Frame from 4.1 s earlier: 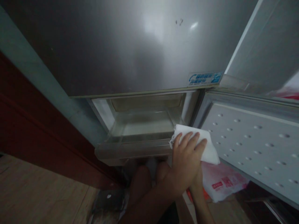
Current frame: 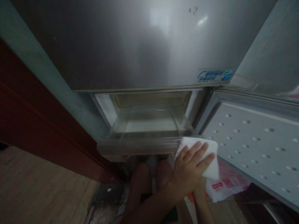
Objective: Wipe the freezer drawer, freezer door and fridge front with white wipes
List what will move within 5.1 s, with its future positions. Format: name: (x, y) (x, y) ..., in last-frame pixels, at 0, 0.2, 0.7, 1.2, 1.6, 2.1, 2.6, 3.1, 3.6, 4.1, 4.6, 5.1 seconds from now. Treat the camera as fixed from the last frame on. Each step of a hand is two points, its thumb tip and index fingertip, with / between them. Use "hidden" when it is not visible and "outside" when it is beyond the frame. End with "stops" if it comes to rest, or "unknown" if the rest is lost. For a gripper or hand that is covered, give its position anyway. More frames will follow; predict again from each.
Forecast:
folded white wipe: (199, 156) (196, 157) (104, 155) (169, 155) (197, 155) (108, 152) (160, 156) (201, 159) (142, 156) (117, 149) (195, 150) (175, 150)
left hand: (203, 165)/(213, 155) (200, 165)/(210, 156) (114, 162)/(114, 149) (180, 163)/(188, 152) (205, 165)/(212, 153) (120, 160)/(117, 147) unknown
right hand: (182, 152)/(184, 141) (183, 153)/(184, 141) (191, 157)/(198, 146) (193, 160)/(197, 149) (184, 155)/(188, 143) (193, 159)/(198, 151) (193, 160)/(198, 152) (187, 154)/(190, 144) (193, 160)/(198, 151) (192, 159)/(198, 151) (188, 156)/(189, 144) (193, 161)/(195, 153)

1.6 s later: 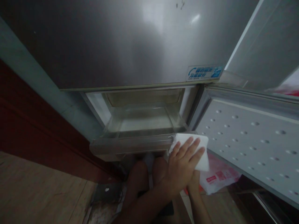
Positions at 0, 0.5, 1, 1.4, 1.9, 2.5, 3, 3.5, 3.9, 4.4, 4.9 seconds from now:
folded white wipe: (191, 151) (101, 151) (155, 153) (194, 154) (136, 154) (111, 148) (188, 146) (169, 146) (100, 145) (181, 145) (161, 146)
left hand: (198, 159)/(204, 148) (114, 159)/(110, 146) unknown
right hand: (178, 151)/(182, 139) (187, 155)/(193, 146) (187, 155)/(193, 147) (181, 150)/(184, 140) (187, 155)/(192, 147) (186, 154)/(192, 146) (182, 152)/(183, 140) (187, 156)/(189, 149) (186, 154)/(192, 147) (183, 155)/(188, 145) (186, 156)/(191, 147)

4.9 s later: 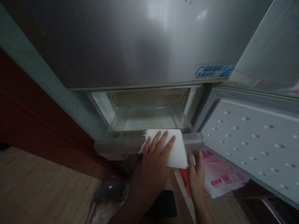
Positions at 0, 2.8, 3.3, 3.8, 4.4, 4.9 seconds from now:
folded white wipe: (165, 147) (114, 151) (116, 150) (117, 148) (120, 151) (115, 148)
left hand: (167, 155)/(174, 138) (123, 154)/(110, 148) unknown

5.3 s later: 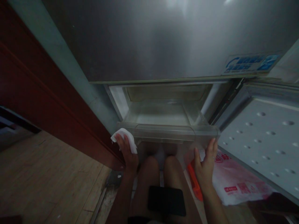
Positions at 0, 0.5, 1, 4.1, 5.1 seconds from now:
folded white wipe: (125, 139) (132, 148) (135, 150) (208, 154) (198, 155)
left hand: (132, 145)/(125, 137) (138, 152)/(131, 143) (142, 153)/(136, 145) (128, 138)/(131, 133) (154, 130)/(156, 124)

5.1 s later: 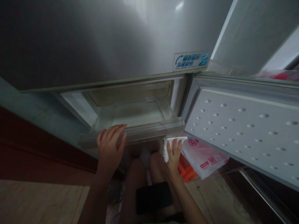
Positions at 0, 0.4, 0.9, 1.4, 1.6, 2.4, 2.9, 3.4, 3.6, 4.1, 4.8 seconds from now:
folded white wipe: (173, 146) (175, 142) (170, 147) (175, 142) (181, 138) (170, 147) (171, 148) (174, 146) (168, 149) (175, 143) (180, 137)
right hand: (166, 151)/(168, 142) (169, 147)/(172, 137) (165, 153)/(168, 143) (172, 147)/(176, 136) (174, 144)/(181, 133) (163, 152)/(166, 143) (168, 153)/(169, 144) (169, 153)/(172, 142) (162, 154)/(164, 144) (170, 149)/(172, 139) (172, 146)/(175, 134)

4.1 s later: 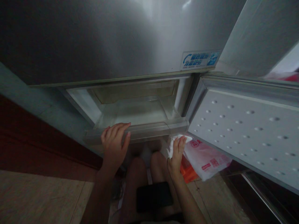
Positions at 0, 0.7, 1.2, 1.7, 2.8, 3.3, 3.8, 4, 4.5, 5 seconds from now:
folded white wipe: (178, 143) (183, 138) (178, 141) (177, 145) (153, 147) (150, 144) (155, 153) (155, 151) (155, 143) (155, 143)
left hand: (129, 133)/(130, 125) (128, 133)/(130, 125) (128, 133)/(130, 125) (129, 132)/(130, 125) (109, 134)/(112, 127) stops
right hand: (172, 149)/(175, 139) (174, 146)/(179, 134) (173, 149)/(174, 135) (170, 153)/(174, 140) (157, 144)/(157, 136) (154, 142)/(155, 135) (158, 150)/(157, 145) (159, 147)/(159, 142) (158, 139)/(161, 134) (159, 142)/(161, 135)

